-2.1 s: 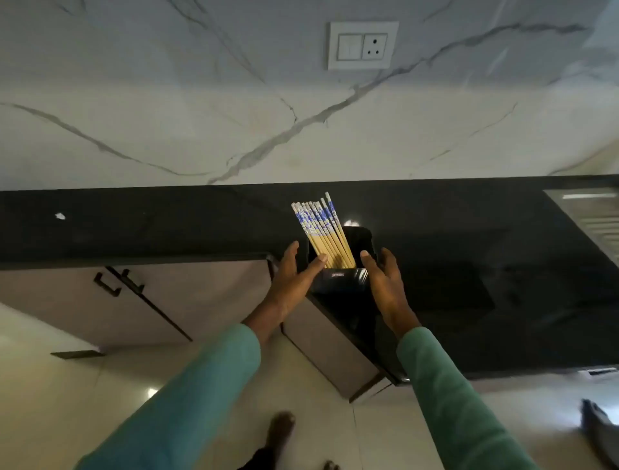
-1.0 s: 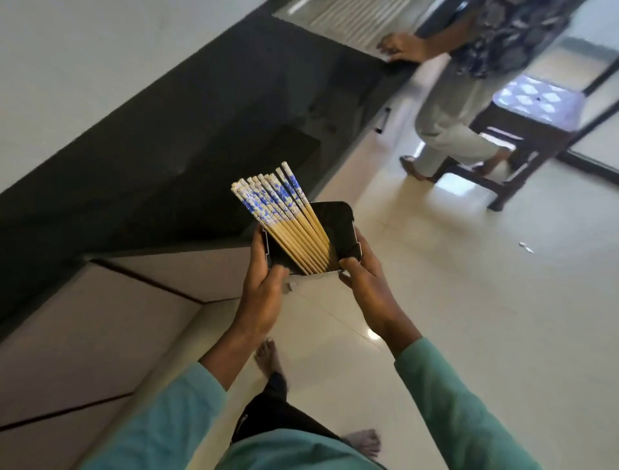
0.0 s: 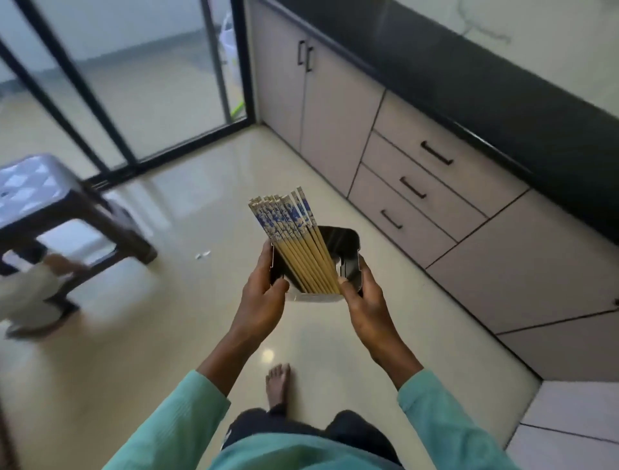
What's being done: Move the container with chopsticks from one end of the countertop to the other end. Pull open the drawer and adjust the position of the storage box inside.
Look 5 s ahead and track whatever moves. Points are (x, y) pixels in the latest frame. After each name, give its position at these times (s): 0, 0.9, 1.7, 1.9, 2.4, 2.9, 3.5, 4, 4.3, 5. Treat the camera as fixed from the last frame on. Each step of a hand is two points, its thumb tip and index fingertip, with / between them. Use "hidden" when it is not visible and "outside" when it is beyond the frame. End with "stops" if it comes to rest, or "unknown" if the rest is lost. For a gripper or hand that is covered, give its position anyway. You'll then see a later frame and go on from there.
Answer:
dark plastic container: (316, 266) (474, 95) (484, 90) stops
kitchen drawer with black handle: (440, 155) (440, 155) (440, 155) (440, 155) (440, 155) (435, 158) (429, 166) (428, 172) (429, 180) (417, 177)
left hand: (286, 274)/(283, 226) (458, 81)/(480, 58) (476, 67)/(484, 61) (469, 59)/(466, 59) (438, 106)/(444, 89) (439, 108)/(445, 89) (439, 107)/(445, 88) (438, 108)/(444, 89) (440, 104)/(443, 90) (388, 151)/(380, 153)
right hand: (345, 268)/(353, 243) (496, 99)/(506, 87) (504, 79)/(509, 81) (501, 91)/(500, 93) (445, 142)/(439, 148) (440, 154)/(439, 153) (435, 158)/(436, 157) (425, 163)/(426, 163) (420, 168)/(414, 169) (396, 163)/(404, 174)

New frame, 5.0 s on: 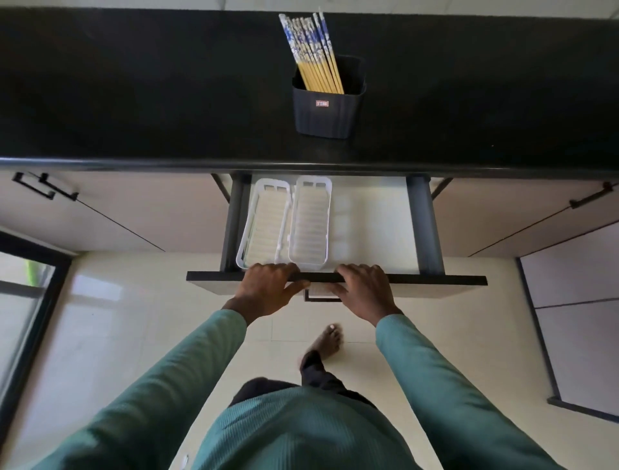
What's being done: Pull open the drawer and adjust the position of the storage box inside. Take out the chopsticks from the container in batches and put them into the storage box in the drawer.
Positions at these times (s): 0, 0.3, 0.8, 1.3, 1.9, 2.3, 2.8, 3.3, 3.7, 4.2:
dark plastic container: (328, 99) (328, 99) (328, 99) (328, 99) (328, 99) (328, 99) (324, 102) (323, 112) (319, 108) (319, 108)
kitchen drawer with black handle: (334, 233) (332, 262) (331, 277) (334, 265) stops
white hinged storage box: (287, 223) (287, 223) (287, 223) (295, 277) (284, 281) (286, 267) stops
left hand: (306, 284)/(292, 281) (304, 338)/(287, 332) (297, 380)/(283, 367) (271, 310)/(259, 313) (279, 291)/(280, 308) (275, 231)/(271, 229) (294, 67)/(283, 51) (294, 61)/(279, 55) (290, 64)/(287, 68) (301, 49)/(301, 55)
right hand: (326, 286)/(341, 280) (335, 339)/(338, 325) (322, 378)/(339, 366) (327, 311)/(336, 311) (319, 295)/(315, 281) (327, 243)/(333, 229) (334, 106)/(336, 77) (331, 103)/(337, 93) (316, 99)/(323, 108) (311, 89)/(315, 87)

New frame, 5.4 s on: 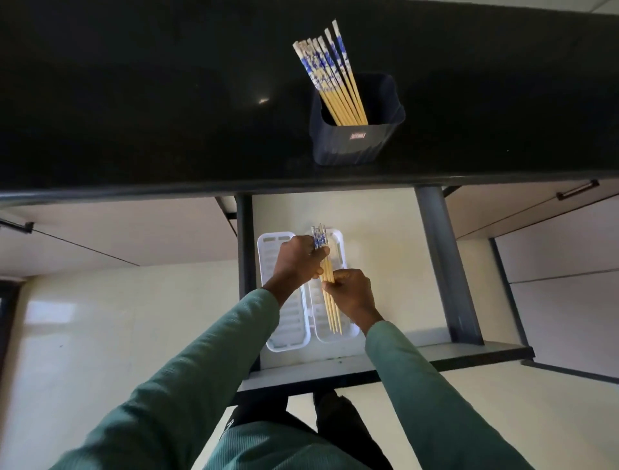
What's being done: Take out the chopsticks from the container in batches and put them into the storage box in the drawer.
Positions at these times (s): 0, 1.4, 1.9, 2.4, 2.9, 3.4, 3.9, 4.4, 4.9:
bunch of blue-patterned wooden chopsticks: (327, 279) (316, 293) stops
bunch of blue-patterned wooden chopsticks: hidden hidden hidden hidden (349, 82) (350, 83) (352, 77) (425, 11) (460, 109)
left hand: (324, 249)/(317, 252) (308, 281)/(301, 258) (306, 266)/(296, 250) (314, 112)/(303, 95) (334, 111)/(329, 95) (334, 112)/(327, 91) (334, 115)/(324, 94) (396, 69)/(369, 6) (430, 165)/(422, 173)
right hand: (324, 283)/(322, 285) (322, 283)/(325, 279) (333, 274)/(328, 267) (365, 126)/(364, 108) (330, 73)/(351, 32) (331, 64)/(331, 60) (335, 61)/(342, 39) outside (464, 88)/(459, 83)

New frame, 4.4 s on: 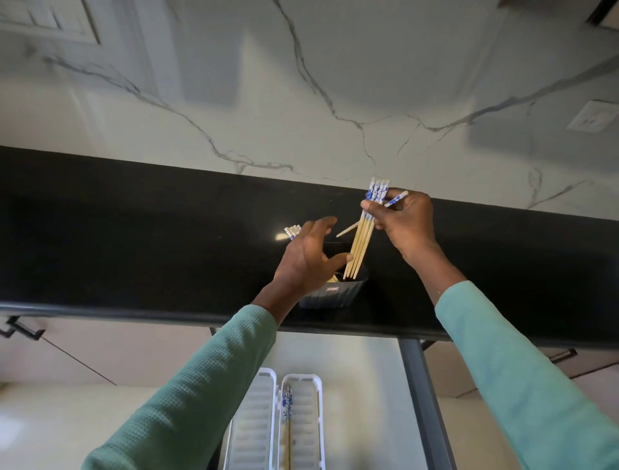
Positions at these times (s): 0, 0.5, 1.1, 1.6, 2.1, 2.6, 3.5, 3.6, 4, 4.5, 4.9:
bunch of blue-patterned wooden chopsticks: (366, 228) (387, 289) (323, 453) (306, 440) (304, 445) (307, 431) (306, 443) stops
left hand: (352, 255)/(334, 217) (373, 329)/(369, 335) (334, 464)/outside (292, 463)/(290, 444) (283, 466)/(284, 437) (283, 469)/(283, 441) stops
right hand: (367, 202)/(373, 198) (387, 280)/(385, 276) (316, 426)/(316, 430) (302, 415)/(307, 415) (297, 419)/(303, 418) (302, 415)/(305, 419) (302, 440)/(299, 418) (302, 443)/(300, 419) (298, 449)/(295, 426) (300, 456)/(299, 426) (301, 466)/(301, 434)

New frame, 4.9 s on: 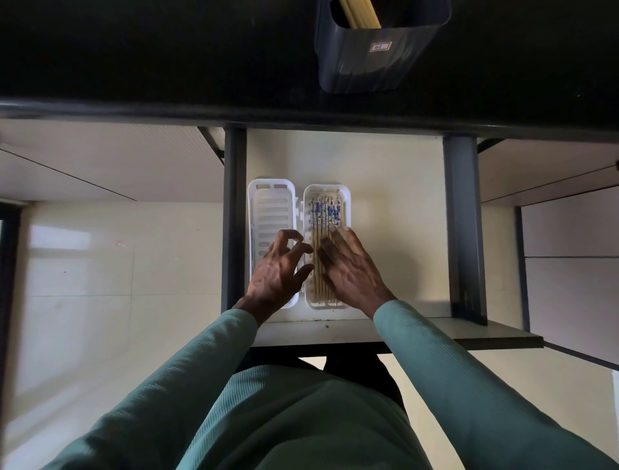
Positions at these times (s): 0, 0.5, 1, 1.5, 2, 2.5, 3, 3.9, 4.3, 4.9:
bunch of blue-patterned wooden chopsticks: hidden hidden outside outside outside outside (283, 243) (258, 246) stops
left hand: (312, 268)/(307, 250) (302, 161)/(286, 143) (345, 35)/outside (351, 55)/outside outside (321, 53)/outside (267, 248)/(274, 238) (250, 253)/(248, 222) stops
right hand: (327, 266)/(325, 241) (390, 162)/(389, 139) outside outside outside (313, 40)/(304, 11) (269, 235)/(273, 236) (261, 228)/(260, 236) (268, 237)/(268, 235) (266, 232)/(268, 230)

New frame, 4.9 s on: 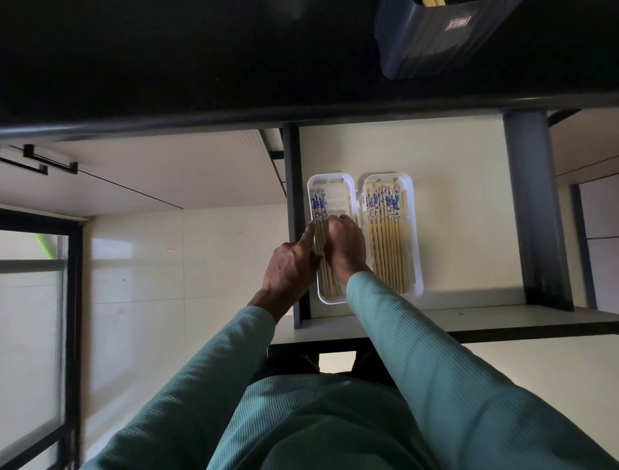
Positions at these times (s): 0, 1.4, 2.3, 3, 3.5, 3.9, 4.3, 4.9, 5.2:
bunch of blue-patterned wooden chopsticks: (433, 3) (433, 3) outside hidden (350, 208) (339, 235) stops
left hand: (317, 250)/(310, 218) (315, 249)/(314, 230) (440, 48)/outside outside (350, 244)/(347, 236) (313, 237)/(302, 232) (317, 234)/(305, 228) stops
right hand: (328, 229)/(328, 226) (343, 243)/(331, 218) outside outside (336, 211)/(335, 212) (331, 229)/(338, 232) (339, 220)/(336, 229) (340, 231)/(339, 214) (342, 249)/(341, 236)

